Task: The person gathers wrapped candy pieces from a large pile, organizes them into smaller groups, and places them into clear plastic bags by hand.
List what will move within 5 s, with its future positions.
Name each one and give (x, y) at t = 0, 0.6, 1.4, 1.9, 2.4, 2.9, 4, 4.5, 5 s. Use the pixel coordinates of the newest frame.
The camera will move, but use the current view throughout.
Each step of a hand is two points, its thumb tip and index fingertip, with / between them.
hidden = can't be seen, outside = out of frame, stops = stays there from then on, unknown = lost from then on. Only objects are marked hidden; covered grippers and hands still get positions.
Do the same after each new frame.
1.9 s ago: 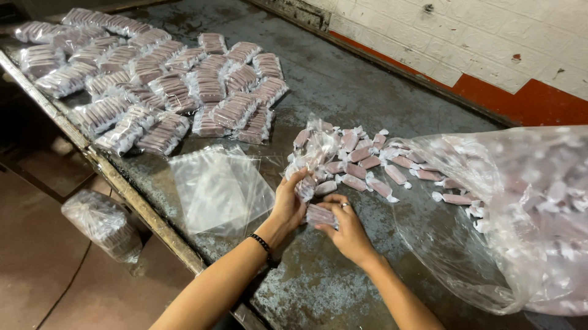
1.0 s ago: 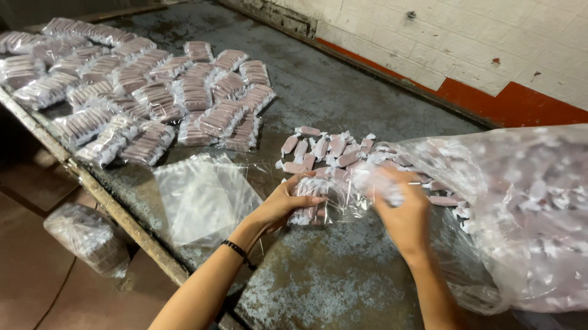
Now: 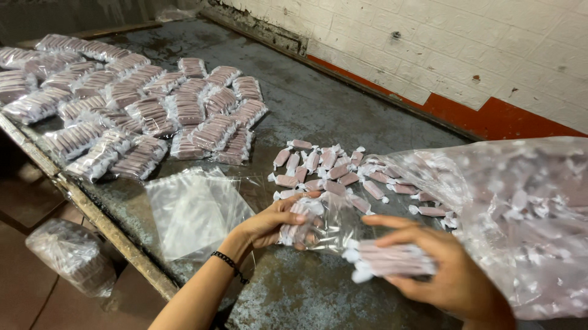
clear plastic bag of candies: (317, 223) (316, 212) (324, 225) (317, 203) (322, 220) (317, 226) (260, 161) stops
bunch of pink wrapped candies: (390, 260) (358, 234) (372, 204) (375, 231) (367, 223) (334, 231) hidden hidden hidden
small bunch of pink wrapped candies: hidden hidden hidden hidden hidden hidden (281, 213) (281, 213) (321, 248)
left hand: (303, 220)/(319, 195) (308, 216)/(312, 184) (314, 229)/(322, 194) (312, 215)/(306, 171) (312, 224)/(317, 182) (318, 231)/(327, 196) (246, 159)/(266, 158) (244, 160)/(261, 158) (243, 162)/(260, 160)
right hand: (389, 278)/(377, 248) (357, 251)/(354, 220) (368, 222)/(375, 192) (376, 245)/(372, 218) (369, 243)/(366, 211) (337, 250)/(326, 218) (294, 197)/(293, 186) (348, 239)/(331, 225) (326, 248)/(336, 246)

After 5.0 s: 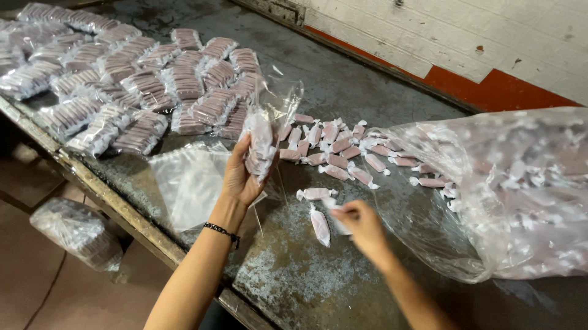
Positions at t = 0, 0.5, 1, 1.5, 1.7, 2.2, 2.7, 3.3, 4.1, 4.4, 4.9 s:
clear plastic bag of candies: (266, 133) (268, 131) (276, 131) (279, 133) (281, 136) (286, 137) (307, 171) (335, 221) (337, 224) (339, 209) (330, 205)
small bunch of pink wrapped candies: (326, 215) (307, 235) (317, 202) (333, 212) (330, 214) (323, 208) (388, 174) (361, 231) (359, 223) (369, 197) (415, 187)
left hand: (249, 132)/(265, 131) (249, 138)/(266, 130) (255, 135)/(270, 131) (260, 137)/(273, 134) (261, 142)/(275, 134) (266, 135)/(283, 134) (297, 165)/(304, 156) (329, 211)/(344, 189) (330, 205)/(352, 194) (323, 193)/(347, 183) (318, 185)/(343, 175)
right hand: (330, 217)/(340, 215) (308, 245)/(309, 230) (314, 216)/(318, 190) (329, 227)/(331, 207) (332, 227)/(336, 197) (334, 222)/(336, 193) (380, 193)/(396, 173) (365, 239)/(353, 211) (377, 239)/(360, 210) (384, 213)/(385, 192) (435, 193)/(434, 166)

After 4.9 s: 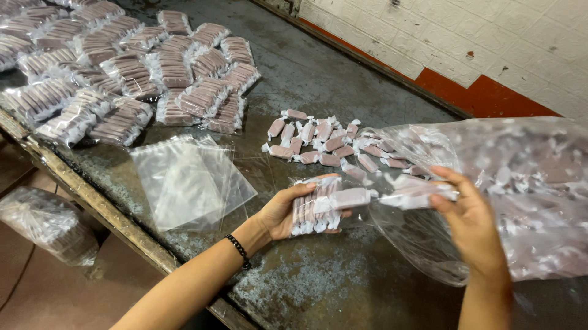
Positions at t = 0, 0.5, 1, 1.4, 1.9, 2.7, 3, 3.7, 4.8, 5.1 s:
clear plastic bag of candies: (326, 207) (334, 217) (334, 224) (338, 225) (337, 244) (340, 216) (338, 209) (324, 246) (321, 220) (330, 222)
small bunch of pink wrapped candies: (418, 194) (368, 220) (367, 237) hidden hidden hidden hidden hidden hidden hidden
left hand: (315, 187)/(339, 177) (326, 205)/(340, 188) (327, 207)/(343, 192) (327, 204)/(346, 196) (329, 223)/(357, 213) (302, 180)/(348, 181) (302, 184)/(343, 185) (330, 195)/(344, 206) (303, 180)/(308, 198) (311, 181)/(316, 199)
right hand: (432, 199)/(432, 172) (367, 227)/(358, 201) (378, 250)/(358, 213) (378, 248)/(362, 218) (391, 264)/(366, 255) (403, 211)/(386, 197) (385, 205)/(376, 197) (335, 228)/(355, 217) (309, 234)/(328, 216) (336, 232)/(339, 212)

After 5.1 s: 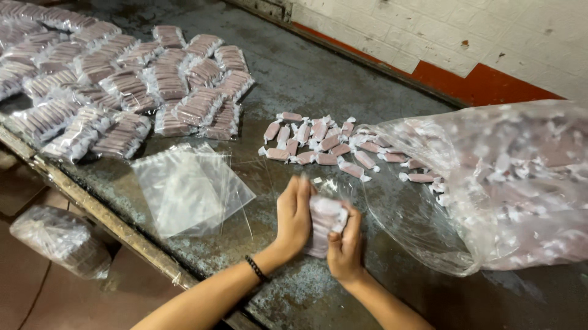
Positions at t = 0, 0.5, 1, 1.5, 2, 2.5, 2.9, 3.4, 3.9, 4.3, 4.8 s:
clear plastic bag of candies: (325, 220) (332, 222) (320, 194) (333, 200) (128, 105) (135, 114) stops
small clear plastic bag: hidden hidden hidden hidden hidden (192, 193) (206, 174) (338, 221) (212, 131) (201, 127) (198, 129)
handful of pink wrapped candies: hidden hidden hidden hidden hidden hidden hidden hidden (356, 170) (326, 166) (325, 185)
left hand: (304, 182)/(311, 198) (328, 199)/(320, 199) (307, 201)/(301, 198) (326, 205)/(330, 189) (132, 78)/(122, 92) (201, 207)/(207, 208) (221, 181)/(207, 182) (325, 219)/(325, 191) (191, 119)/(196, 129) (180, 120)/(173, 117) (166, 117)/(153, 125)
right hand: (332, 230)/(336, 210) (347, 199)/(346, 202) (340, 201)/(342, 211) (350, 207)/(338, 204) (331, 209)/(321, 209) (335, 213)/(325, 214) (332, 217)/(327, 209) (350, 208)/(353, 215) (356, 176)/(359, 166) (325, 177)/(326, 169) (334, 182)/(334, 181)

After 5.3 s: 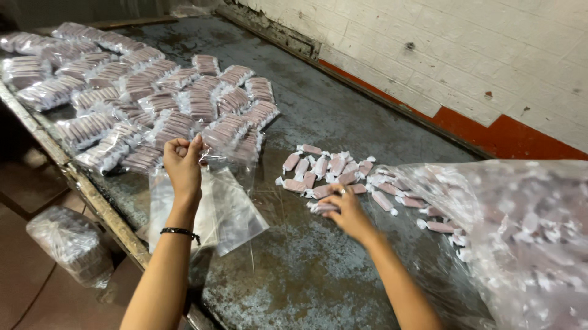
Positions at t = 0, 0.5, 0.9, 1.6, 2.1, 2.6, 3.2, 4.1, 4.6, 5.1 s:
small clear plastic bag: (225, 154) (242, 159) (304, 197) (253, 179) (268, 183) (306, 199) (285, 197) (292, 196) (297, 208) (303, 214)
handful of pink wrapped candies: (323, 207) (318, 206) (305, 219) (348, 208) (319, 198) (317, 240) (318, 245) (329, 229) (328, 233) (338, 231)
left hand: (198, 135)/(187, 140) (230, 151)/(232, 141) (291, 196)/(291, 185) (247, 152)/(236, 153) (256, 170)/(272, 158) (279, 177)/(300, 178) (276, 177)/(284, 173) (295, 207)/(296, 201) (311, 226)/(310, 225) (315, 224)/(313, 224)
right hand: (321, 218)/(320, 206) (324, 216)/(323, 198) (306, 231)/(307, 214) (343, 214)/(353, 205) (322, 211)/(326, 197) (320, 255)/(319, 235) (319, 262)/(319, 245) (325, 243)/(333, 221) (324, 246)/(333, 231) (334, 239)/(349, 227)

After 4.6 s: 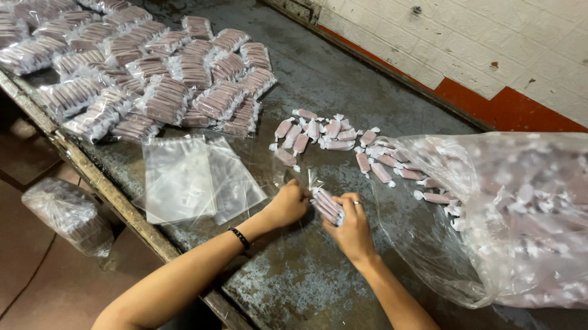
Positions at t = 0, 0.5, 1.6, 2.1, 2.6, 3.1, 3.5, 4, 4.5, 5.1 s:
small clear plastic bag: (296, 182) (303, 188) (305, 179) (311, 196) (326, 200) (327, 202) (318, 228) (342, 207) (319, 208) (261, 131)
handful of pink wrapped candies: (328, 206) (339, 205) (332, 212) (314, 203) (327, 206) (324, 211) (311, 228) (329, 201) (309, 203) (249, 142)
left hand: (310, 200)/(309, 199) (316, 198)/(313, 197) (317, 222)/(334, 192) (325, 238)/(339, 201) (307, 165)/(297, 154) (315, 186)/(313, 196) (318, 201)/(312, 212) (324, 203)/(329, 200) (324, 199)/(323, 202) (255, 123)/(260, 132)
right hand: (324, 220)/(334, 205) (335, 213)/(350, 201) (326, 218)/(332, 201) (326, 218)/(325, 194) (324, 219)/(332, 197) (327, 222)/(334, 198) (311, 236)/(314, 214) (347, 207)/(347, 189) (320, 221)/(319, 199) (347, 161)/(350, 149)

